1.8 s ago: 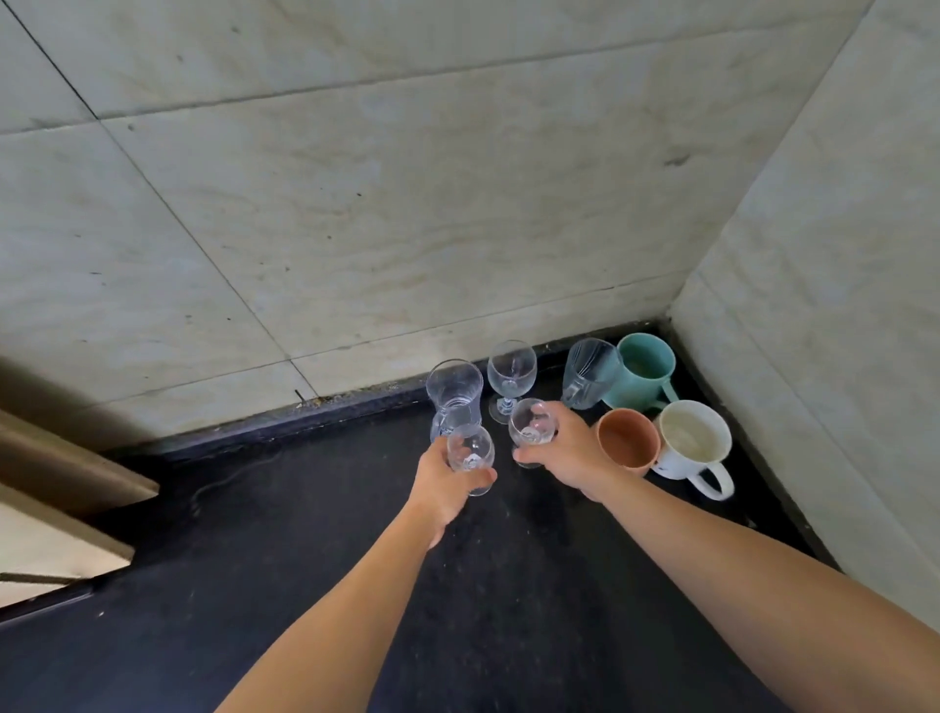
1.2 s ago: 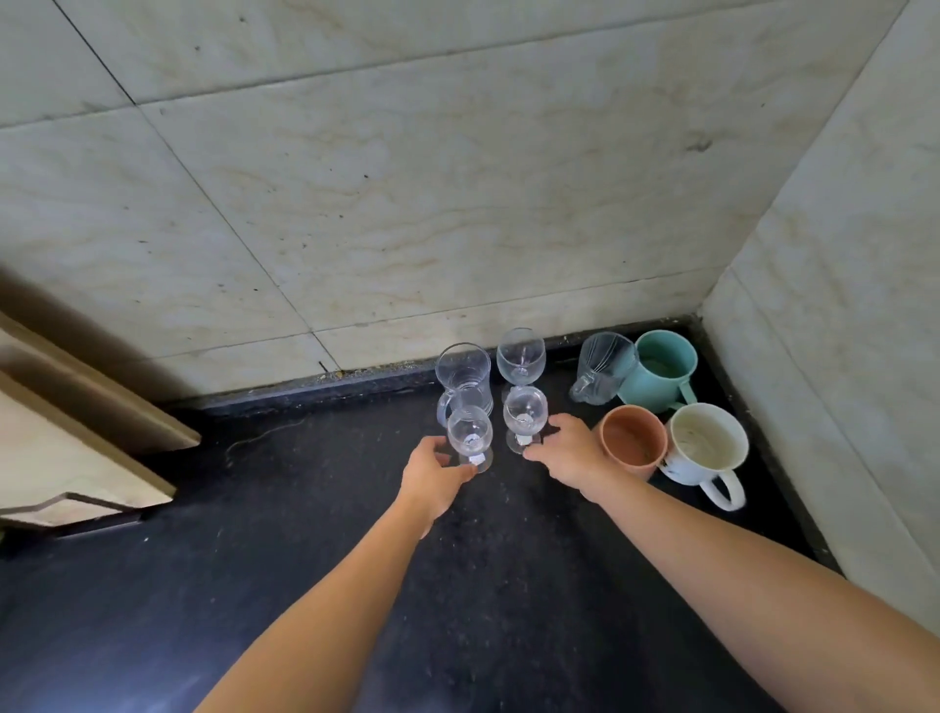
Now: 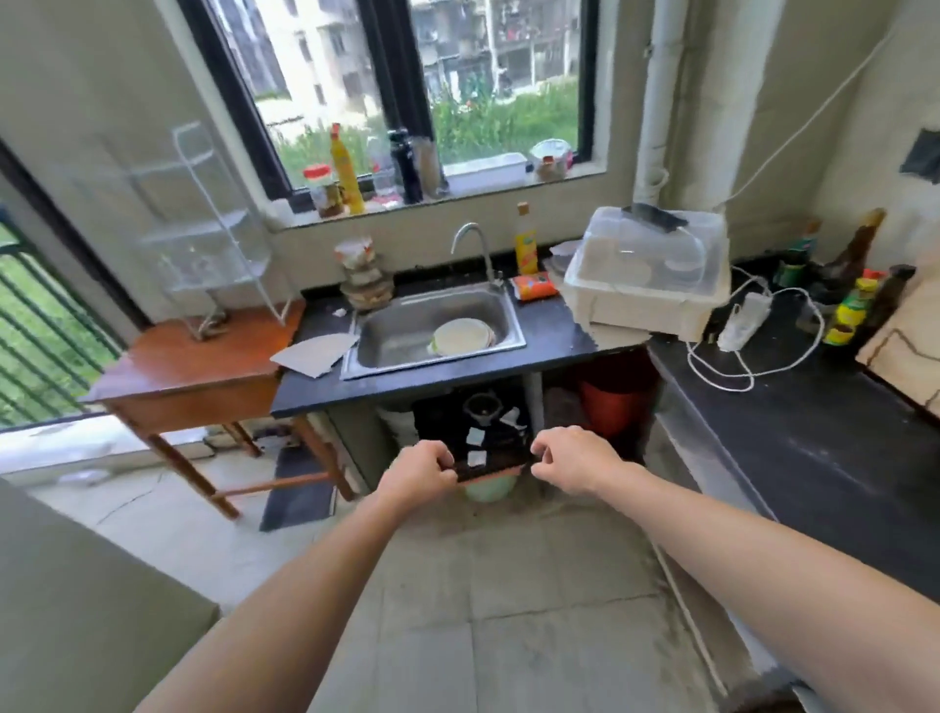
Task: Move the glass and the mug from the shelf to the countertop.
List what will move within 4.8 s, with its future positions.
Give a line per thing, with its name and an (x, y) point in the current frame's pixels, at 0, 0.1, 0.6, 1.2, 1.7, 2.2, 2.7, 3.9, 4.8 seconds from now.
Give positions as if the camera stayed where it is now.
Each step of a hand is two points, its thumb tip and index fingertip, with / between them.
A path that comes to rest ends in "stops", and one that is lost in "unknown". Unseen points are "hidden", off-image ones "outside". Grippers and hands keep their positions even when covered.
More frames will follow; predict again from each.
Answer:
clear faceted glass with handle: (198, 268) (198, 268) (198, 268) (198, 268) (198, 268) (198, 268) (187, 276) (171, 285) (260, 316)
white mug with printed design: (231, 266) (231, 266) (231, 266) (231, 266) (231, 266) (231, 266) (225, 269) (206, 280) (287, 329)
left hand: (451, 474)/(455, 466) (386, 475)/(391, 472) (214, 435)/(217, 434) (126, 377)/(130, 377) (103, 321)/(105, 319) (136, 287)/(141, 286) (149, 265)/(151, 260) (149, 281)/(141, 281) (243, 304)/(228, 311)
right hand: (531, 466)/(529, 451) (464, 458)/(462, 443) (277, 408)/(281, 402) (180, 354)/(185, 349) (149, 315)/(158, 312) (183, 281)/(191, 280) (190, 276)/(191, 272) (207, 272)/(200, 278) (287, 333)/(266, 335)

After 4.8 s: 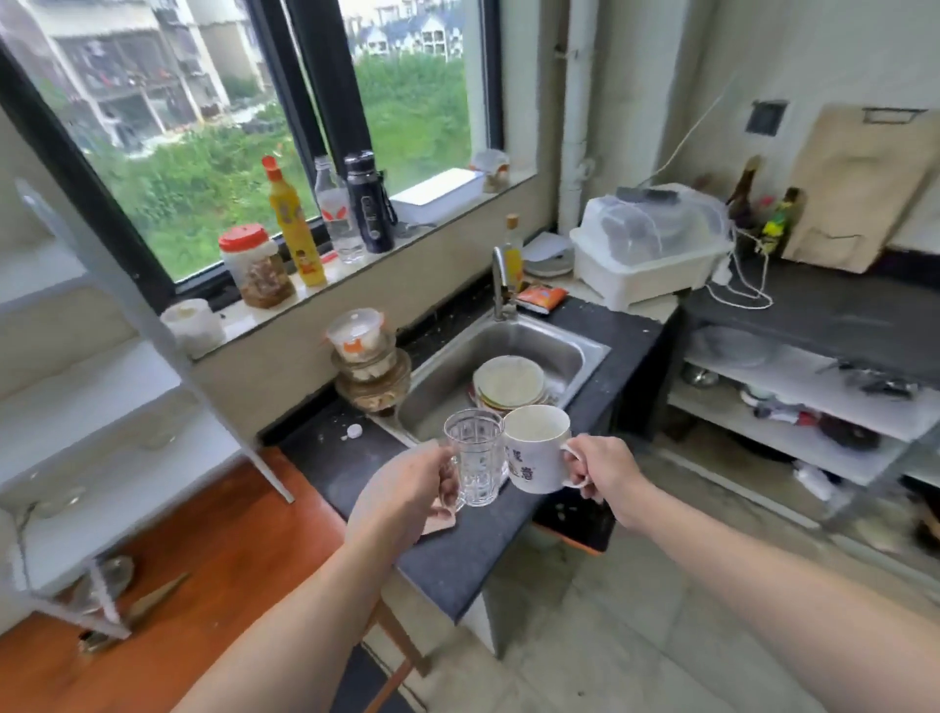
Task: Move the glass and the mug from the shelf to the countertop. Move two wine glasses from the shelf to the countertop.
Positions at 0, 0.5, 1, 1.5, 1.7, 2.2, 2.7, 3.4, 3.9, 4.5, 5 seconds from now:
clear faceted glass with handle: (474, 457) (786, 397) outside outside outside outside outside outside outside hidden hidden
white mug with printed design: (538, 448) (857, 409) outside outside outside outside outside outside outside hidden hidden
left hand: (457, 453)/(449, 476) (748, 395)/(748, 404) (922, 337)/(918, 342) outside outside outside outside outside outside outside (918, 676)/(908, 684)
right hand: (570, 449)/(573, 467) (902, 418)/(900, 430) outside outside outside outside outside outside outside outside (911, 559)/(862, 548)

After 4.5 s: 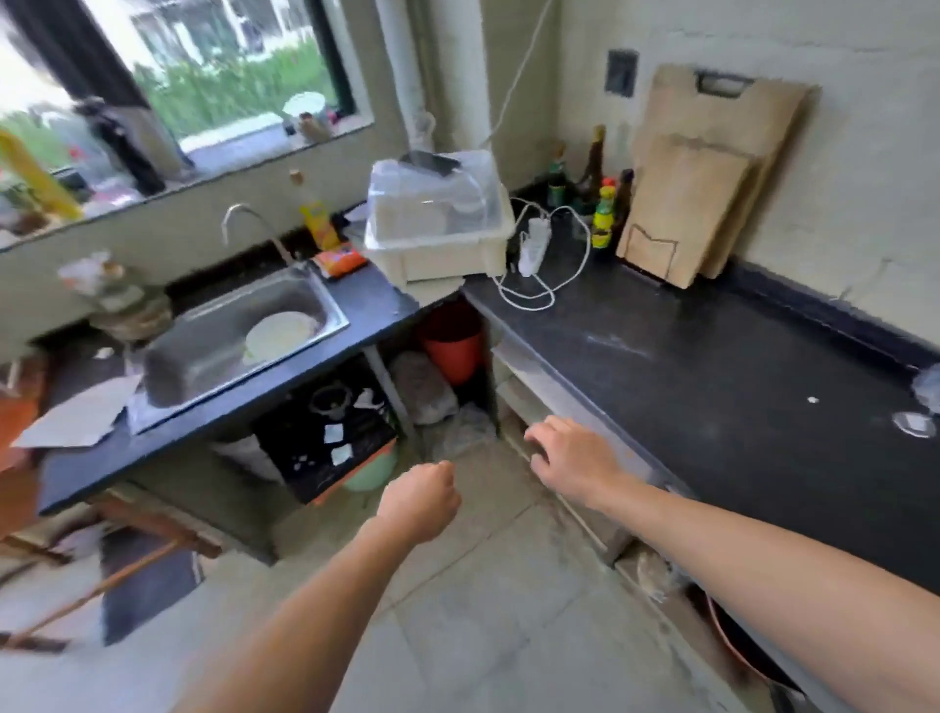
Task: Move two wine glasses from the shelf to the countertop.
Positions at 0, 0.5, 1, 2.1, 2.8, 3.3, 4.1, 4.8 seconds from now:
small clear wine glass: hidden hidden outside outside outside outside outside (308, 407)
small clear wine glass: hidden hidden outside outside outside outside outside (375, 468)
left hand: (451, 487)/(444, 485) outside outside outside outside outside outside (305, 391)/(332, 410)
right hand: (535, 449)/(526, 430) (73, 571)/(69, 551) outside outside outside outside outside (342, 426)/(373, 448)

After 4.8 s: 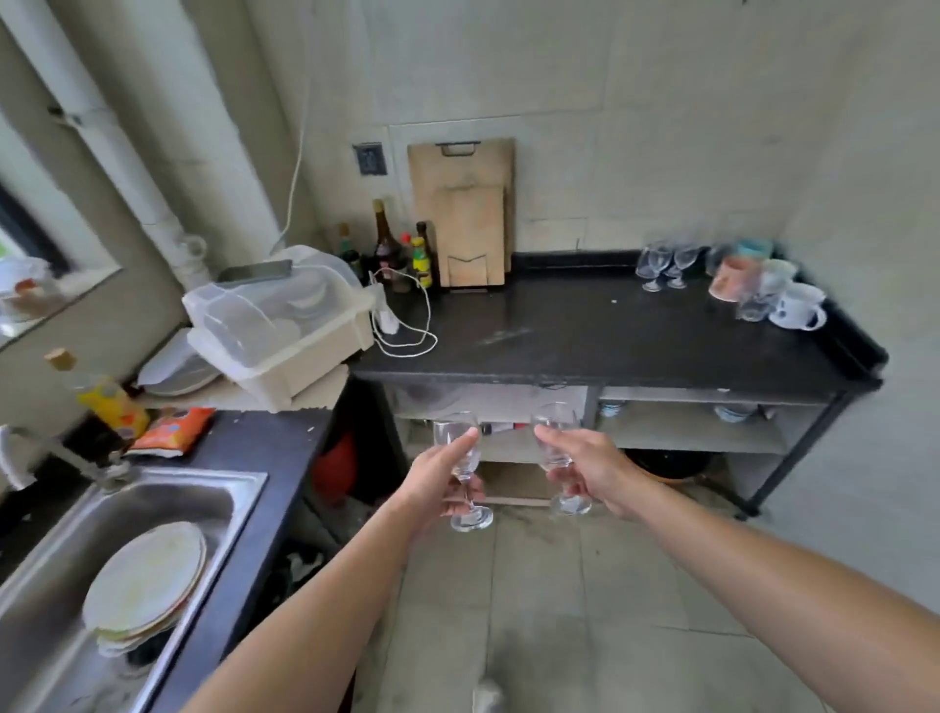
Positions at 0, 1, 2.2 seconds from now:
small clear wine glass: (461, 465) (669, 271) (669, 273)
small clear wine glass: (561, 453) (745, 287) (697, 274)
left hand: (479, 432)/(477, 453) (693, 255)/(676, 269) (681, 275)/(671, 268)
right hand: (533, 430)/(541, 446) (733, 264)/(738, 276) (689, 272)/(696, 270)

